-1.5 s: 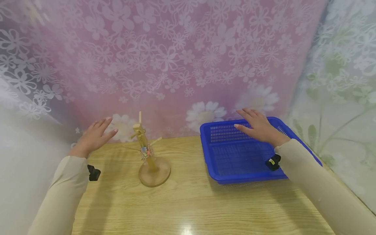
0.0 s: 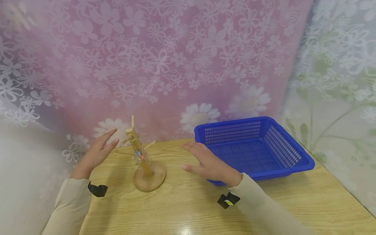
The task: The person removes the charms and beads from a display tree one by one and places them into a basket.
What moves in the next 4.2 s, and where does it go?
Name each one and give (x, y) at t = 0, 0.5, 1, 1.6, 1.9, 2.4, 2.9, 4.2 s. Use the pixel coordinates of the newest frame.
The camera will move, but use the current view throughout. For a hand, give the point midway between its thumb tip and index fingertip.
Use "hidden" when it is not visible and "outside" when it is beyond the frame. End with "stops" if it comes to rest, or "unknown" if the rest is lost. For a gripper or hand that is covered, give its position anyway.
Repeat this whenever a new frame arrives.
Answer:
pale purple bead bracelet: (145, 155) (145, 155) (145, 155) (145, 155) (145, 155) (144, 155) (145, 155) (157, 149)
left hand: (123, 134) (124, 138) (124, 145) (128, 149) (130, 150) stops
right hand: (185, 156) (172, 166) (164, 168) (158, 162) (155, 161) (149, 160) (147, 161) (161, 148)

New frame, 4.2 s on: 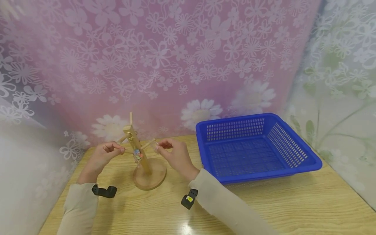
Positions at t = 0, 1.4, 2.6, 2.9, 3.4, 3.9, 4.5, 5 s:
pale purple bead bracelet: (156, 148) (205, 131) (230, 133) (235, 133) (234, 135) (235, 137) (232, 143) (230, 150)
right hand: (160, 147) (207, 125) unknown

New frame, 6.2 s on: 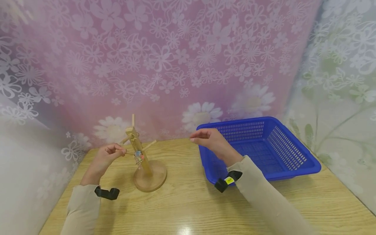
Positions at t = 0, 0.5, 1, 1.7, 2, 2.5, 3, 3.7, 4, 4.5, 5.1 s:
light blue charm keychain: (138, 153) (138, 153) (138, 153) (138, 153) (138, 152) (138, 153) (138, 153) (139, 154) (138, 153) (135, 151) (132, 148)
right hand: (194, 138) (177, 152) (164, 161) (150, 162) (147, 159) (144, 158) (144, 157) (146, 158) (145, 157) (142, 156) (140, 154)

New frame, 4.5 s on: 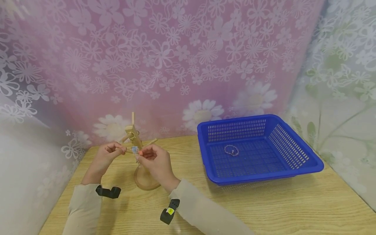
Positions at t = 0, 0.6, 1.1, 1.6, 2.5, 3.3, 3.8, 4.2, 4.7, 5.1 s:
light blue charm keychain: (135, 149) (132, 147) (132, 145) (128, 146) (122, 149) (152, 147) (187, 139) (205, 137) (216, 130) (221, 129)
right hand: (142, 155) (140, 153) (140, 152) (137, 152) (132, 156) (160, 152) (193, 144) (212, 141) (223, 135) (227, 132)

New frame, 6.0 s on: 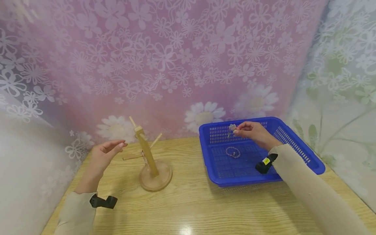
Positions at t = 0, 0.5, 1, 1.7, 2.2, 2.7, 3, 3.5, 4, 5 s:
wooden display tree: (150, 159) (150, 159) (150, 159) (149, 158) (150, 159) (152, 158) (153, 158) (157, 156) stops
light blue charm keychain: (233, 128) (231, 133) (230, 139) (227, 145) (228, 150) (230, 156) stops
left hand: (130, 142) (129, 128) (134, 119) (138, 117) (138, 118) unknown
right hand: (239, 131) (239, 136) (238, 140) (236, 143) (237, 144) (237, 137) (236, 135) (221, 139) (200, 152) (174, 166)

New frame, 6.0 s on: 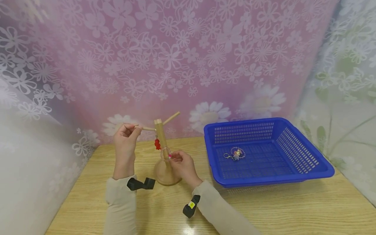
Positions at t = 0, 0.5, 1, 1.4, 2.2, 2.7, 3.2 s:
right hand: (174, 158) (175, 158) (176, 158) (176, 155) (174, 155) (174, 155) (182, 155)

